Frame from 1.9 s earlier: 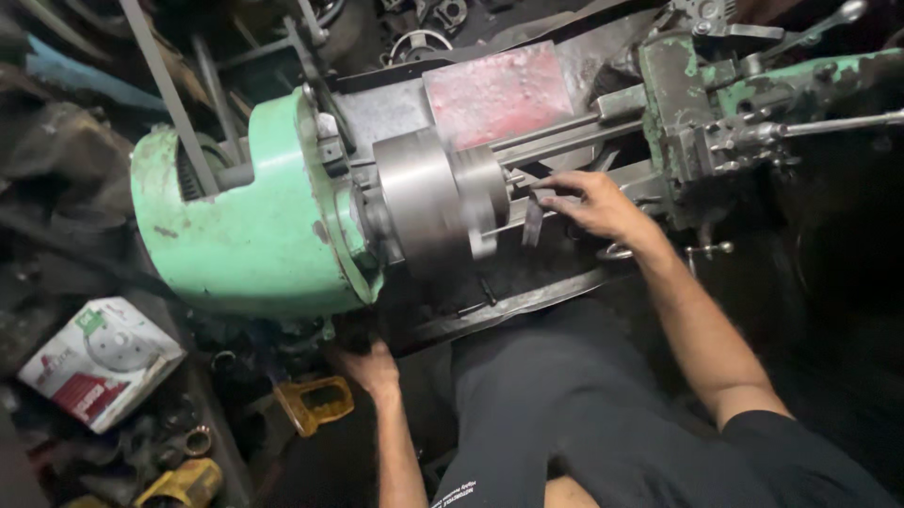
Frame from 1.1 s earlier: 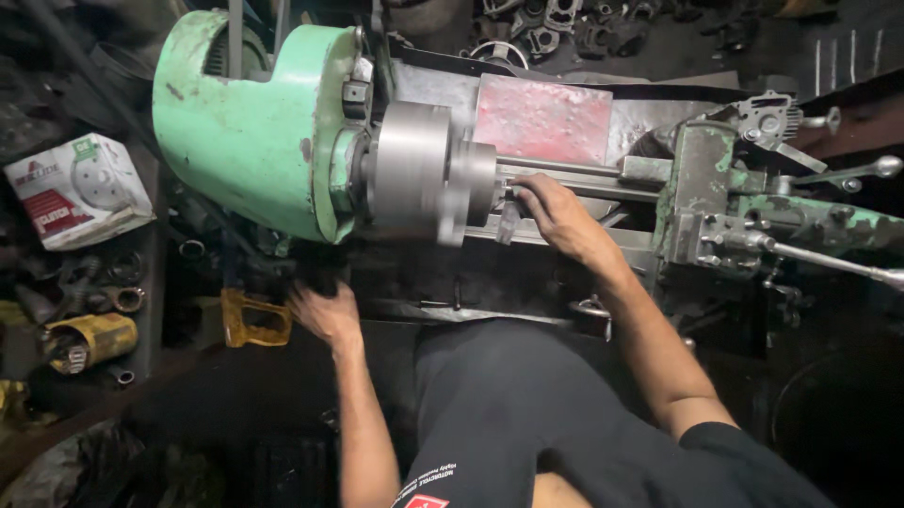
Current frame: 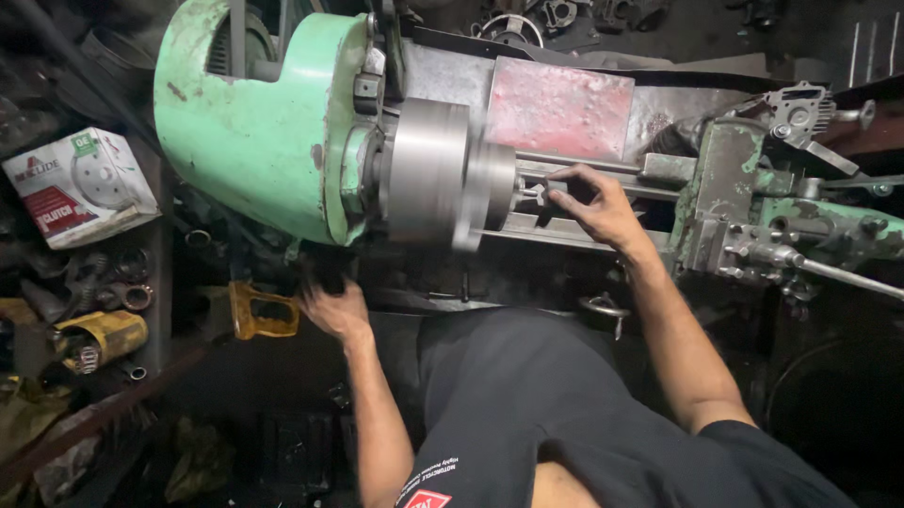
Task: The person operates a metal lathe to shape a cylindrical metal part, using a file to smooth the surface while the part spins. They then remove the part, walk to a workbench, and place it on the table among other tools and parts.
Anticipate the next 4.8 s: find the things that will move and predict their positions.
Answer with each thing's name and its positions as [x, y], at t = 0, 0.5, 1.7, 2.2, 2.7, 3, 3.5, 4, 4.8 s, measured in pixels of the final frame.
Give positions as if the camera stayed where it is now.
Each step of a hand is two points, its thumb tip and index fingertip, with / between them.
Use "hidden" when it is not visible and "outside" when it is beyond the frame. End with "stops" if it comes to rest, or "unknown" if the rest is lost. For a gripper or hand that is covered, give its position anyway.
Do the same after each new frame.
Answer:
strip of abrasive cloth: [548, 200] [537, 220] [528, 220] [537, 221] stops
left hand: [340, 271]/[306, 258] [342, 272]/[311, 261] [341, 273]/[295, 276] [340, 270]/[295, 272] [337, 269]/[297, 273] [337, 271]/[295, 275] [339, 271]/[297, 277] [345, 272]/[305, 269] [352, 268]/[311, 273]
right hand: [550, 197]/[550, 181] [531, 199]/[532, 185] stops

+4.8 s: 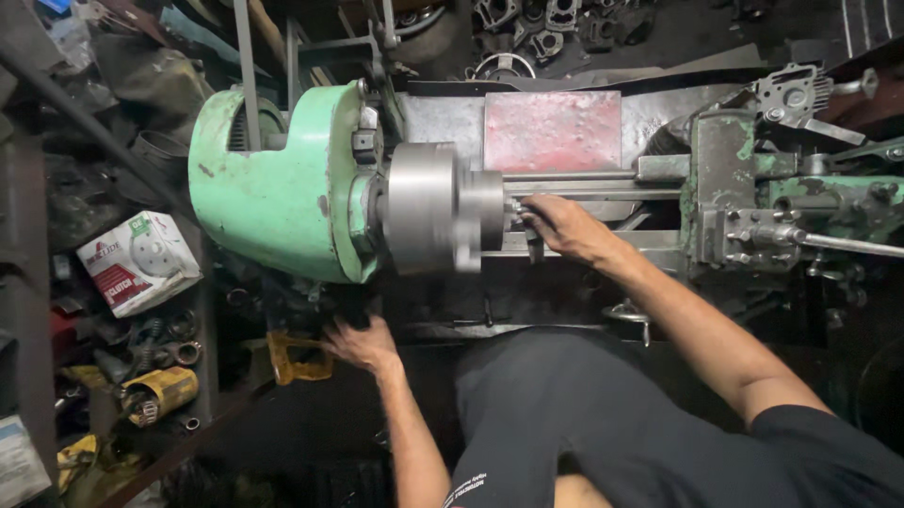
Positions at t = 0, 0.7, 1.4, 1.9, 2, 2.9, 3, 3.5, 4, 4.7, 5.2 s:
strip of abrasive cloth: [534, 238] [529, 236] [561, 226] [528, 236] [531, 237] [532, 228] [528, 230] [532, 237] [532, 235] [534, 239] [549, 237]
left hand: [373, 306]/[337, 315] [362, 309]/[335, 307] [361, 310]/[336, 311] [368, 311]/[327, 319] [370, 312]/[329, 319] [368, 309]/[324, 315] [368, 309]/[325, 314] [365, 308]/[327, 311] [367, 312]/[324, 323] [355, 308]/[312, 326] [356, 310]/[317, 326]
right hand: [527, 222]/[524, 208] [526, 221]/[517, 202] [564, 217]/[559, 196] [532, 225]/[527, 205] [532, 225]/[527, 205] [532, 217]/[530, 196] [531, 218]/[528, 203] [529, 218]/[528, 205] [530, 224]/[526, 206] [527, 219]/[526, 206] [546, 219]/[545, 206]

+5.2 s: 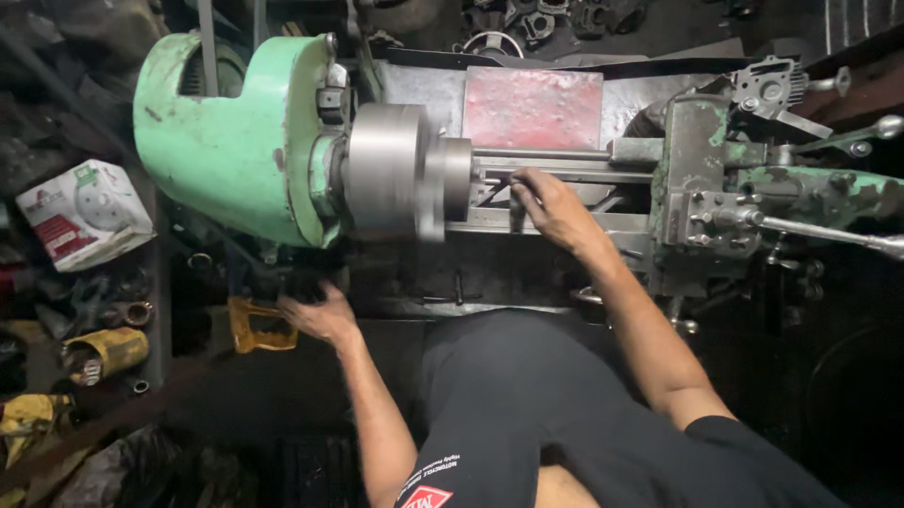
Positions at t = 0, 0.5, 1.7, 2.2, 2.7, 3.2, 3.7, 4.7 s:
strip of abrasive cloth: [517, 209] [500, 213] [547, 213] [500, 202] stops
left hand: [322, 278]/[279, 293] [320, 279]/[288, 291] [318, 279]/[293, 285] [317, 284]/[296, 288] [320, 283]/[296, 287] [322, 284]/[302, 291] [322, 280]/[298, 283] [323, 283]/[298, 283]
right hand: [514, 190]/[515, 177] [497, 191]/[497, 176] [546, 200]/[539, 188] [497, 187]/[495, 173] stops

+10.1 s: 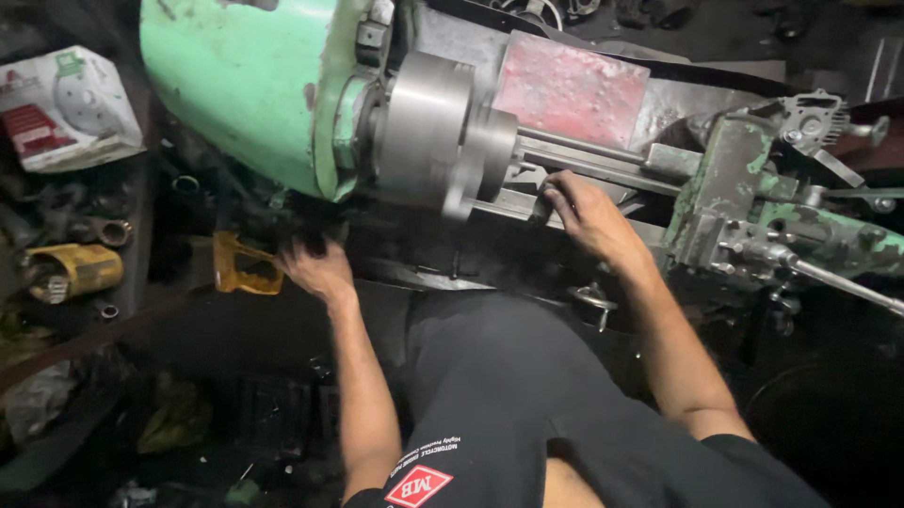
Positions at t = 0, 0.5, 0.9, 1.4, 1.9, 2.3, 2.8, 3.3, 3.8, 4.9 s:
strip of abrasive cloth: [544, 205] [524, 194] [524, 194] [535, 198] [539, 191] [534, 195] [527, 196] stops
right hand: [546, 195]/[547, 184] [525, 174]/[529, 166] [524, 173]/[531, 166] [534, 180]/[539, 172] [544, 177]/[546, 166] [534, 176]/[537, 167] [528, 174]/[532, 160] stops

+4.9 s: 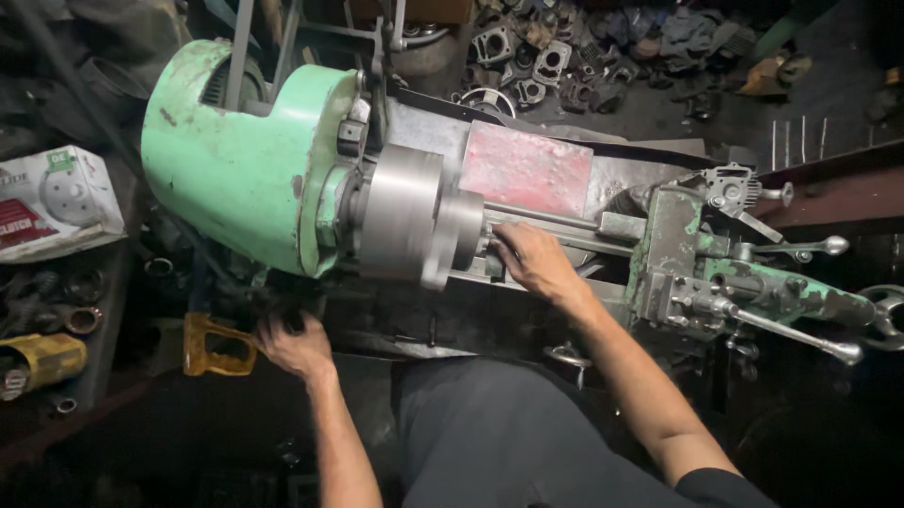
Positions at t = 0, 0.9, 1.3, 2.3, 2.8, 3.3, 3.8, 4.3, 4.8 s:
strip of abrasive cloth: [494, 261] hidden hidden hidden [496, 337] [531, 280] [503, 241] stops
left hand: [300, 311]/[281, 306] [320, 312]/[261, 301] [318, 314]/[258, 298] [318, 312]/[257, 298] [324, 306]/[267, 302] stops
right hand: [496, 246]/[495, 229] [476, 328]/[468, 306] [388, 319]/[383, 312] [401, 326]/[403, 308] [497, 326]/[489, 312] [531, 265]/[533, 247] [501, 247]/[505, 231] [493, 246]/[495, 229] [501, 248]/[504, 232]

